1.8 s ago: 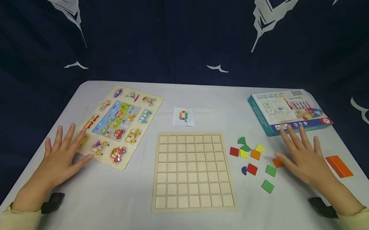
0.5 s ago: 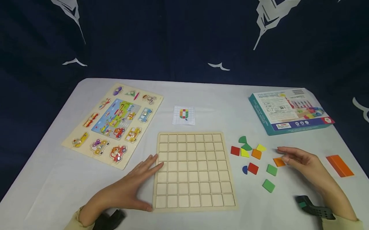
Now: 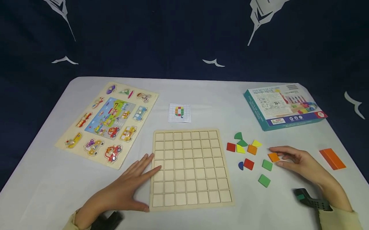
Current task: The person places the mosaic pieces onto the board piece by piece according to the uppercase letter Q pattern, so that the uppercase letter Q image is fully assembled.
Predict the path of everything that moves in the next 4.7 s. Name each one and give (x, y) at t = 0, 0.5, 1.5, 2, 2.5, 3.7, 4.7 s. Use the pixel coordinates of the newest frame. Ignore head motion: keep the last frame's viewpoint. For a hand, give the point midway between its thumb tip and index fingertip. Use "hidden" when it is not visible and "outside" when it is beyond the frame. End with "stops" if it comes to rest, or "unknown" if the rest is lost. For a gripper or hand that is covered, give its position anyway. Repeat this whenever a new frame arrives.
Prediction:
orange square tile: (274, 157) (273, 156) (231, 130) (184, 140) (179, 152) stops
right hand: (277, 156) (276, 155) (235, 130) (188, 141) (181, 153) (189, 142) (273, 137)

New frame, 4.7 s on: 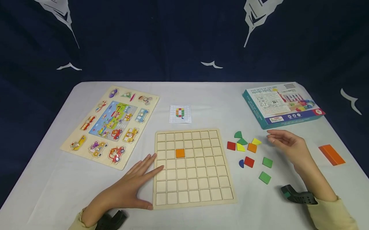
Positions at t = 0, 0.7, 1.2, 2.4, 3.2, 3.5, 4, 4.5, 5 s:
orange square tile: (252, 148) (252, 148) (252, 147) (241, 131) (182, 158) (181, 162) stops
right hand: (272, 135) (259, 146) (258, 149) (246, 132) (186, 158) (185, 162) (184, 164) (184, 163) (233, 129)

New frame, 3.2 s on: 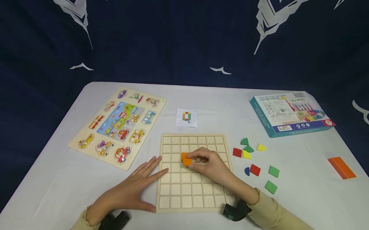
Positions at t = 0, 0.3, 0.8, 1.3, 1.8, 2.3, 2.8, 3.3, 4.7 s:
red square tile: (237, 153) (237, 153) (237, 153) (237, 153) (237, 153) (237, 153) (237, 153) (237, 151) (201, 168)
right hand: (191, 162) (190, 166) (189, 168) (189, 167) (241, 135) (249, 141) (240, 151) (239, 150) (202, 169)

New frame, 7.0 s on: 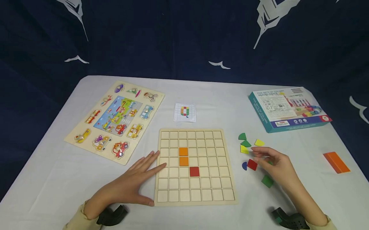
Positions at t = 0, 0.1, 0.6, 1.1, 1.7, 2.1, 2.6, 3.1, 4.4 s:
red square tile: (252, 165) (252, 165) (253, 165) (252, 164) (228, 132) (204, 129) (195, 137) (193, 142) (192, 143)
right hand: (256, 153) (256, 157) (252, 164) (254, 162) (230, 133) (205, 129) (195, 137) (193, 142) (217, 131)

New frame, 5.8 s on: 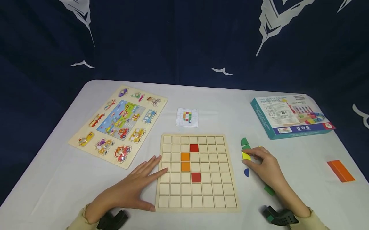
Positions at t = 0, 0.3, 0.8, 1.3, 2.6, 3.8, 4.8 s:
yellow quarter-circle tile: (246, 156) (246, 155) (247, 155) (245, 148) (204, 143) (203, 147) (203, 148)
right hand: (248, 157) (249, 157) (249, 156) (246, 148) (205, 144) (204, 148) (238, 132)

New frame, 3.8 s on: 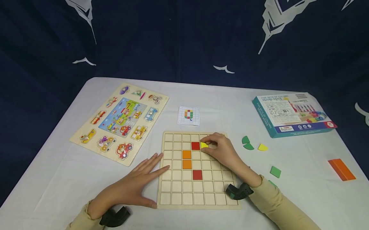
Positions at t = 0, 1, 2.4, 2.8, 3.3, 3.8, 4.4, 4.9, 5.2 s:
yellow quarter-circle tile: (262, 148) hidden (262, 147) (263, 145) (254, 145) (243, 139) (219, 133) (197, 132) (188, 137)
right hand: (205, 146) (239, 131) (266, 147) (266, 147) (259, 144) (249, 138) (225, 131) (204, 130) (195, 135)

